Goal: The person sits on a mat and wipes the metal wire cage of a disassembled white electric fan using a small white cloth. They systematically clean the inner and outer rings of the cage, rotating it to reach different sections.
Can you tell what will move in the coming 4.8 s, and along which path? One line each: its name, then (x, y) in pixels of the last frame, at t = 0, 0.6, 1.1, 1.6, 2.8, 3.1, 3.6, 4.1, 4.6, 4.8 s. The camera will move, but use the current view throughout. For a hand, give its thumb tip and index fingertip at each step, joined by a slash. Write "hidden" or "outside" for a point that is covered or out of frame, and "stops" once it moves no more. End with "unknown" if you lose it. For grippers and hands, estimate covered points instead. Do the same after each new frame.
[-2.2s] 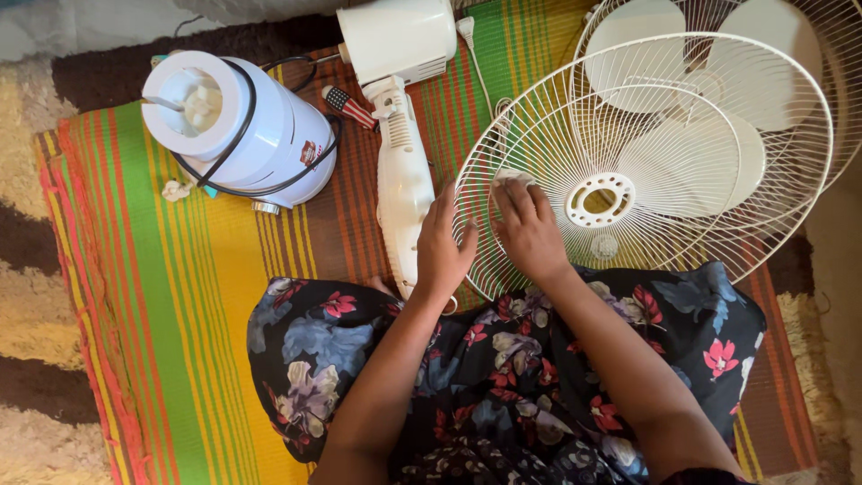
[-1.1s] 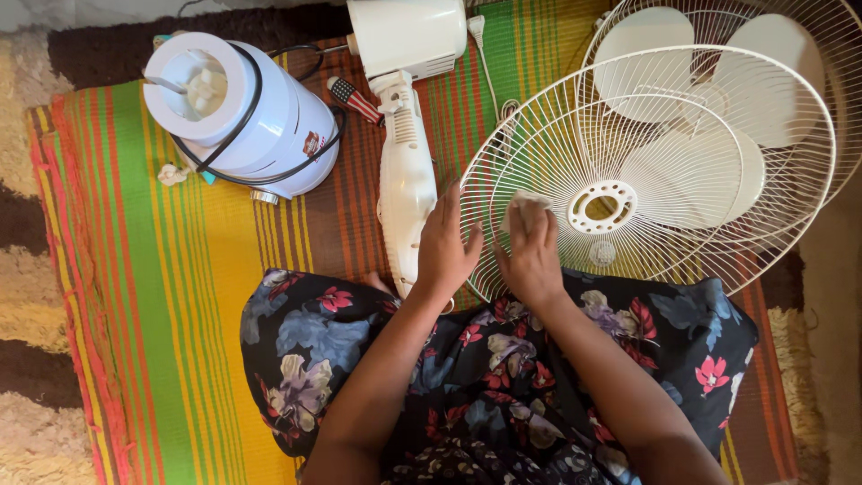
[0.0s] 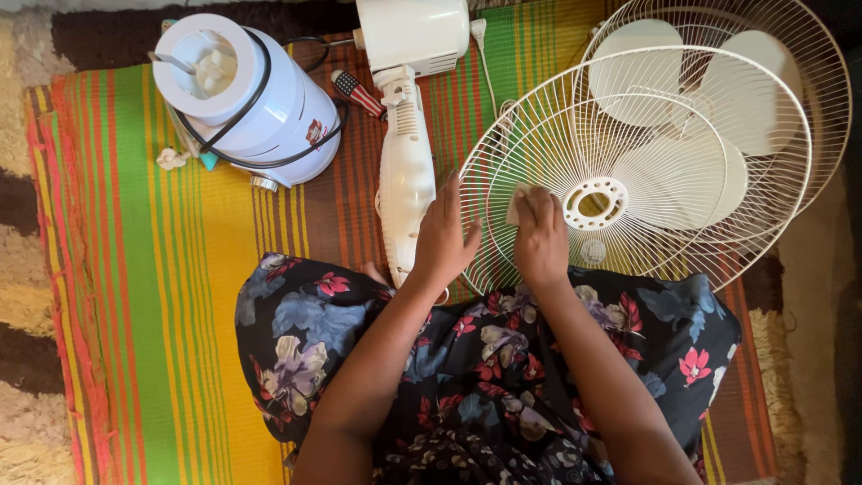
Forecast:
small white cloth: (519, 205) (519, 203) (512, 197) (544, 214) (497, 214) (519, 209) (551, 215) (518, 218) (497, 221) (514, 218)
right hand: (527, 219)/(524, 193) (495, 229)/(522, 197) (493, 231)/(497, 197) (544, 222)/(544, 201) (498, 215)/(497, 205) (518, 211)/(521, 207) (552, 216)/(551, 206) (514, 215)/(516, 209) (502, 224)/(499, 213) (515, 219)/(510, 210)

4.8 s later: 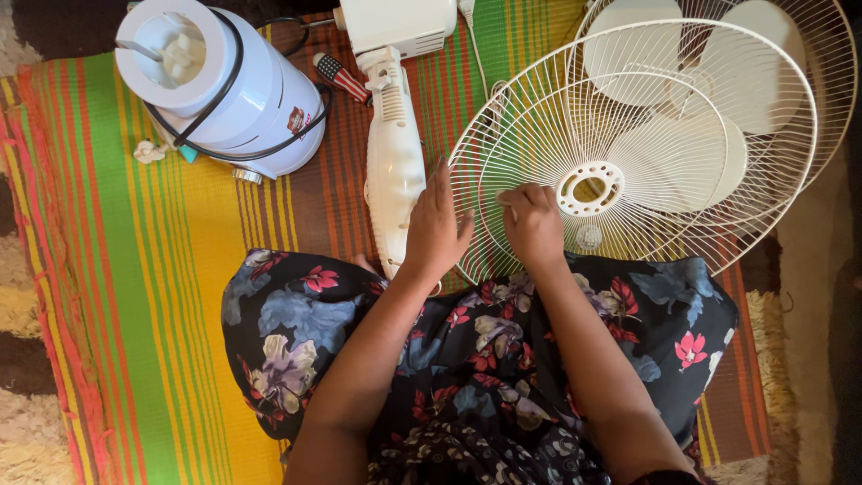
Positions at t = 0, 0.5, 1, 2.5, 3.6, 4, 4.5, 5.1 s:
white wire fan cage with ring hub: (625, 163) (627, 161) (630, 162) (630, 162) (637, 161) (631, 159) (645, 175) (688, 216)
small white cloth: (508, 205) (538, 204) (496, 218) (492, 218) (541, 209) (524, 208) (528, 224) (545, 243)
left hand: (470, 212)/(440, 162) (471, 211)/(441, 162) (471, 210)/(443, 160) (471, 210)/(442, 162) (472, 225)/(442, 167) (463, 235)/(439, 207) (463, 233)/(453, 202) (478, 241)/(477, 213)
right hand: (509, 205)/(503, 197) (540, 204)/(536, 193) (501, 219)/(492, 209) (496, 222)/(489, 217) (544, 208)/(536, 203) (524, 208)/(519, 204) (527, 222)/(524, 215) (546, 243)/(547, 233)

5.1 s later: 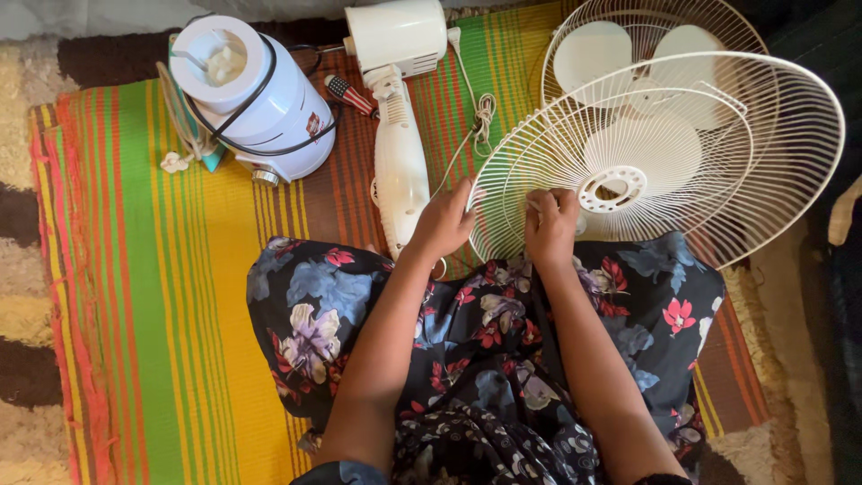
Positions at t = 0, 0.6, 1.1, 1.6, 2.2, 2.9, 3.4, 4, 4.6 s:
white wire fan cage with ring hub: (649, 167) (600, 172) (582, 141) (572, 121) (570, 134) (577, 128) stops
small white cloth: (532, 206) (528, 201) (517, 175) (502, 159) (462, 144) (509, 157) (482, 151) (475, 150) (520, 156)
left hand: (472, 211)/(470, 184) (423, 191)/(426, 167) (426, 167)/(427, 136) (428, 163)/(415, 127) (424, 179)/(413, 142) (445, 177)/(419, 139) stops
right hand: (533, 207)/(533, 196) (533, 202)/(535, 192) (518, 171)/(521, 162) (494, 164)/(513, 144) (464, 153)/(452, 146) (528, 169)/(507, 158) (504, 180)/(476, 152) (487, 177)/(465, 150) (531, 162)/(517, 152)

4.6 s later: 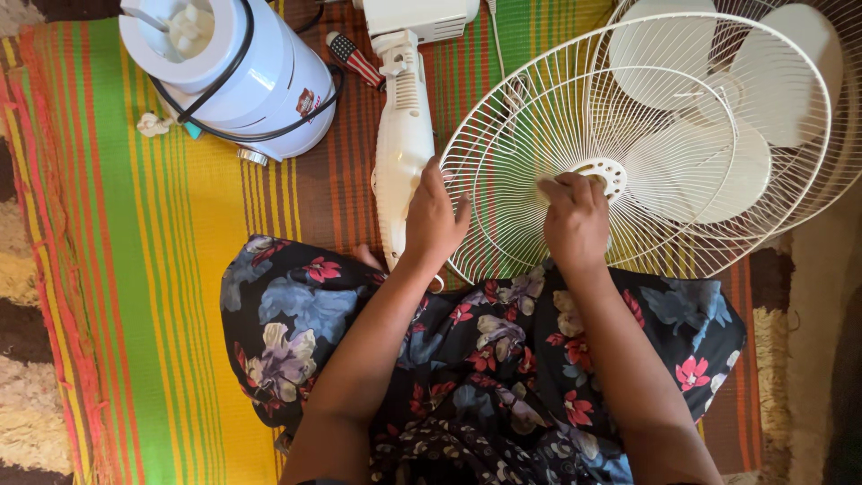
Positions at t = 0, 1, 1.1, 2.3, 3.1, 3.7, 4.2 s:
small white cloth: (548, 186) (501, 176) (513, 178) (483, 191) (543, 194) (476, 199) (514, 206)
right hand: (561, 195)/(546, 181) (505, 205)/(500, 171) (523, 203)/(514, 172) (493, 220)/(480, 186) (555, 210)/(543, 187) (484, 230)/(475, 199) (524, 215)/(509, 204)

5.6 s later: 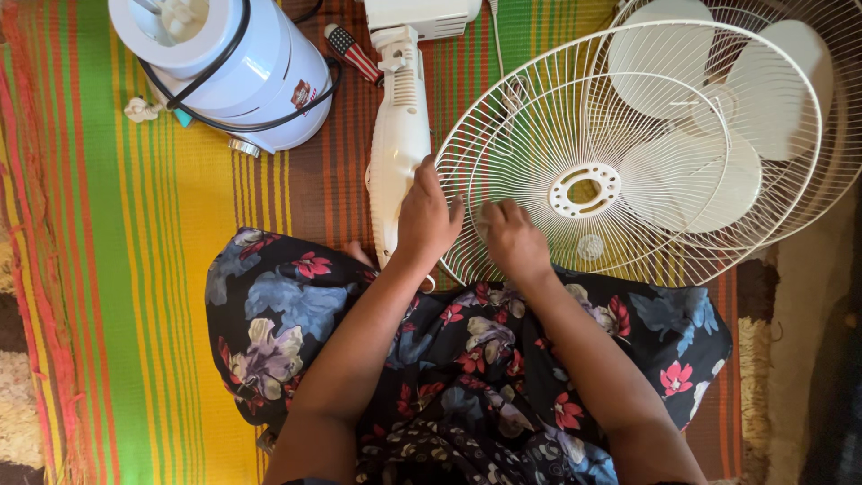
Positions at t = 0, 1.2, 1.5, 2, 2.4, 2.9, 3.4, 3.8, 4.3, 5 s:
small white cloth: (485, 214) (495, 223) (530, 214) (500, 220) (497, 223) (539, 211) (503, 223) (496, 223) (542, 207) (543, 221)
right hand: (484, 218)/(492, 213) (503, 225)/(492, 225) (530, 210)/(530, 210) (511, 219)/(499, 219) (505, 222)/(497, 222) (537, 203)/(542, 206) (508, 222)/(504, 220) (502, 219)/(499, 223) (541, 205)/(555, 203) (545, 214)/(558, 208)

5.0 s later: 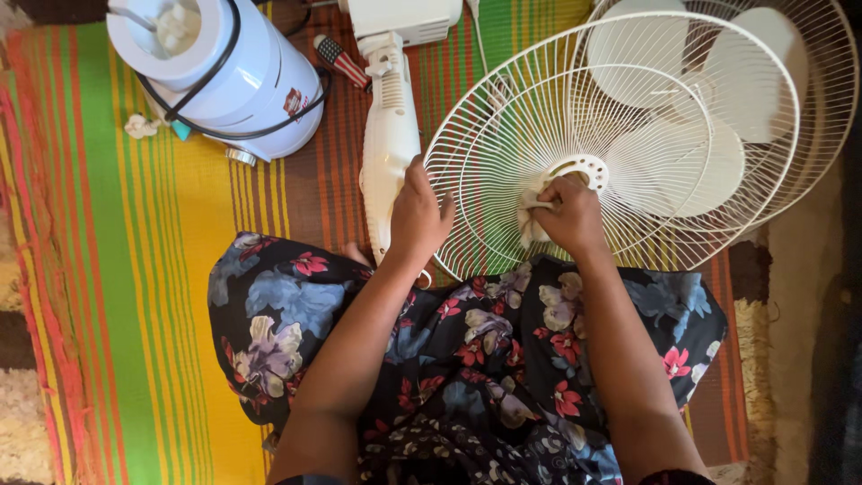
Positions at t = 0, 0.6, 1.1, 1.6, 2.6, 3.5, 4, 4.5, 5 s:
white wire fan cage with ring hub: (609, 154) (645, 177) (683, 218) (654, 190) (625, 163) (626, 146) stops
small white cloth: (533, 216) (551, 210) (599, 208) (558, 195) (614, 168) (574, 113) (570, 97) (562, 142) (536, 97)
left hand: (450, 195)/(419, 157) (452, 206)/(432, 170) (473, 230)/(471, 205) (456, 202)/(450, 168) (437, 181)/(440, 131) (446, 184)/(434, 142) (442, 187)/(433, 150) (443, 189)/(433, 148) (444, 195)/(435, 154)
right hand: (534, 208)/(546, 201) (556, 201)/(574, 201) (625, 207)/(634, 204) (580, 190)/(588, 188) (623, 181)/(632, 184) (572, 142)/(564, 115) (556, 135)/(557, 103) (566, 157)/(551, 144) (536, 125)/(525, 107)

